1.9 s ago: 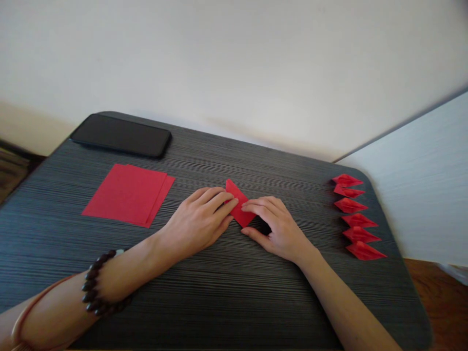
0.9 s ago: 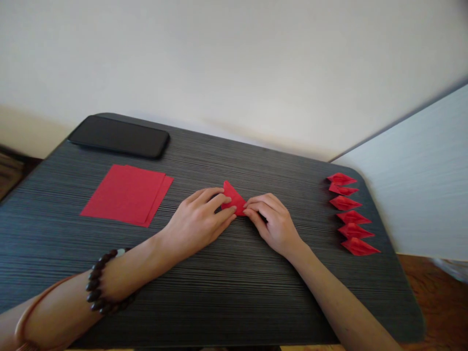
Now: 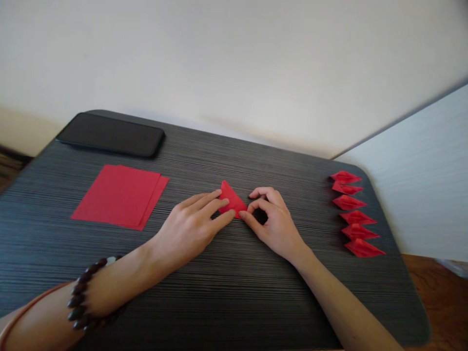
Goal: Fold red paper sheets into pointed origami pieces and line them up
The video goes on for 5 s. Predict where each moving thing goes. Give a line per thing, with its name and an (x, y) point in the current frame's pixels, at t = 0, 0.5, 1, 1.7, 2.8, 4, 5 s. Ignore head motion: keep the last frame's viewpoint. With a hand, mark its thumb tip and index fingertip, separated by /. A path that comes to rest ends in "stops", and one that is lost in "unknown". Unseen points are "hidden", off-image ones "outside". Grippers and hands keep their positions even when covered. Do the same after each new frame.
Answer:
left hand: (222, 220)/(234, 214) (225, 220)/(234, 214) (225, 223)/(234, 215) (225, 224)/(233, 216) (229, 213)/(233, 212) (224, 214)/(234, 211) (233, 215)/(242, 195)
right hand: (243, 214)/(249, 216) (245, 212)/(249, 215) (246, 210)/(250, 212) (253, 217)/(251, 205) (254, 217)/(248, 205) (255, 217)/(248, 203) (241, 222)/(245, 198)

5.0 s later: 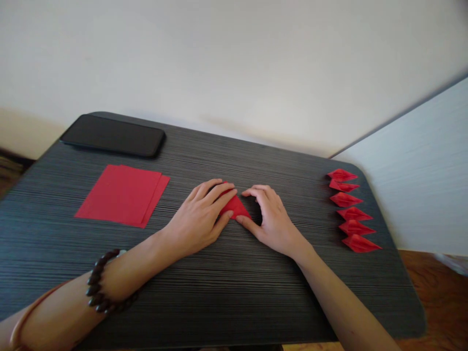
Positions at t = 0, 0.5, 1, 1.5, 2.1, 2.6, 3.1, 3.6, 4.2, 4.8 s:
partly folded red paper: (235, 206) (231, 207) (233, 205) (236, 209) (237, 208) (236, 206) (237, 209) (236, 213) stops
left hand: (231, 212)/(240, 193) (234, 216)/(232, 198) (235, 215)/(234, 197) (236, 214)/(233, 197) (227, 208)/(236, 198) (228, 208)/(237, 198) (226, 209)/(238, 207) (226, 207)/(239, 201) (227, 206)/(229, 206) (225, 210)/(227, 210)
right hand: (239, 218)/(243, 195) (244, 213)/(241, 204) (248, 213)/(250, 209) (246, 214)/(247, 208) (247, 209)/(241, 197) (248, 208)/(240, 197) (248, 208)/(240, 199) (245, 210)/(242, 209) stops

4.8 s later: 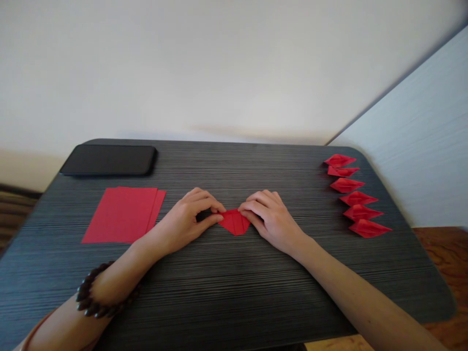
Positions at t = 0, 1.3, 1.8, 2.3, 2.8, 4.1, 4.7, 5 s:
left hand: (223, 216)/(225, 214) (212, 220)/(210, 224) (219, 220)/(213, 222) (217, 221)/(224, 216) (218, 220)/(226, 213) (219, 225)/(230, 219) (219, 226)/(224, 226) (221, 227)/(231, 221)
right hand: (242, 212)/(238, 212) (241, 216)/(238, 215) (241, 217)/(237, 216) (240, 217)/(236, 215) (243, 216)/(236, 211) (243, 225)/(239, 215) (249, 227)/(238, 222) (243, 219)/(241, 221)

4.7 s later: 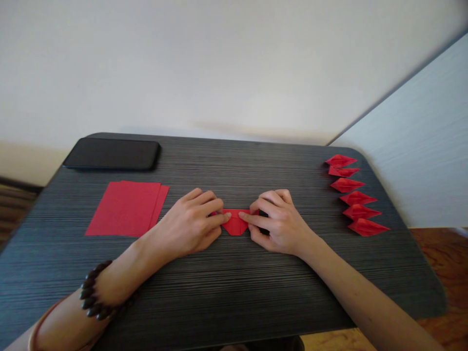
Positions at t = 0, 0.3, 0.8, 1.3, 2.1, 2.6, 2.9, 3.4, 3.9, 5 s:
partly folded red paper: (235, 219) (234, 220) (235, 221) (239, 221) (237, 217) (236, 223) (236, 223) (239, 214) (239, 211) (234, 203)
left hand: (222, 222)/(226, 222) (224, 223)/(233, 217) (226, 226)/(228, 222) (225, 226)/(232, 220) (226, 216)/(233, 203) (233, 218)/(237, 218) (235, 222)/(239, 222) (225, 212)/(233, 208) (218, 205)/(229, 202) (219, 212)/(227, 209)
right hand: (251, 223)/(241, 219) (246, 216)/(243, 218) (244, 213)/(239, 209) (257, 214)/(246, 209) (246, 215)/(243, 212) (248, 217)/(244, 215) (244, 218)/(243, 205) (251, 209)/(249, 211) (251, 206)/(253, 210) (251, 211)/(244, 210)

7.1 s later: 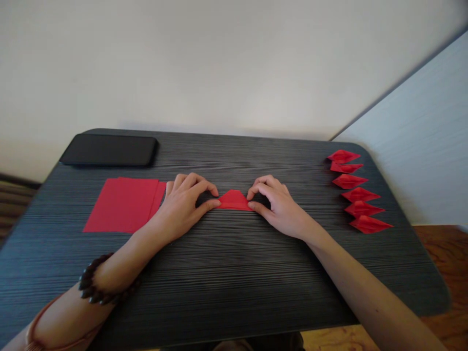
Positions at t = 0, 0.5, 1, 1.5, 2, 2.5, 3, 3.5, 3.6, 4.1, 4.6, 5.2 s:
partly folded red paper: (233, 202) (236, 201) (237, 202) (233, 201) (234, 200) (234, 200) (232, 201) (232, 199) (232, 199) (238, 207) (236, 217) (241, 218)
left hand: (219, 200)/(216, 194) (233, 206)/(232, 206) (231, 203)/(232, 205) (212, 194)/(215, 188) (225, 202)/(233, 193) (224, 201)/(229, 195) (222, 200)/(228, 192) (228, 208)/(234, 194) (228, 208)/(234, 197) (231, 210)/(236, 207) (234, 214)/(235, 218) (226, 210)/(223, 220)
right hand: (252, 202)/(250, 200) (252, 204)/(249, 203) (241, 203)/(246, 197) (243, 204)/(246, 197) (241, 205)/(245, 198) (252, 203)/(244, 195) (250, 203)/(247, 195) (245, 206)/(237, 199) (245, 205)/(237, 198) (244, 212)/(237, 208) (242, 217)/(240, 217) (252, 216)/(256, 222)

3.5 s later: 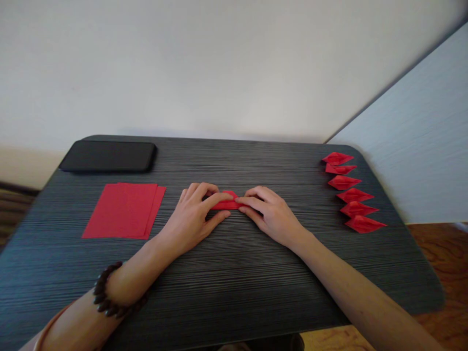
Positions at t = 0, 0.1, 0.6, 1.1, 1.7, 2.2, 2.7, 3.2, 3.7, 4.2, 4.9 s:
partly folded red paper: (230, 202) (230, 202) (235, 210) (234, 219) (239, 221) (238, 208) (234, 216) (234, 206) (234, 206) (233, 211) (232, 210)
left hand: (226, 211)/(232, 197) (226, 212)/(232, 200) (229, 213)/(234, 210) (232, 217)/(233, 220) (224, 213)/(221, 223) (208, 190)/(208, 202) (225, 209)/(227, 211) (223, 206)/(230, 202) (227, 213)/(227, 203) (225, 214)/(225, 211) (225, 209)/(226, 208)
right hand: (242, 209)/(235, 202) (243, 208)/(235, 201) (241, 215)/(235, 211) (240, 220)/(238, 220) (250, 218)/(253, 224) (255, 206)/(260, 219) (250, 215)/(256, 228) (249, 211)/(243, 206) (248, 215)/(252, 211) (247, 218)/(245, 214) (246, 215)/(242, 212)

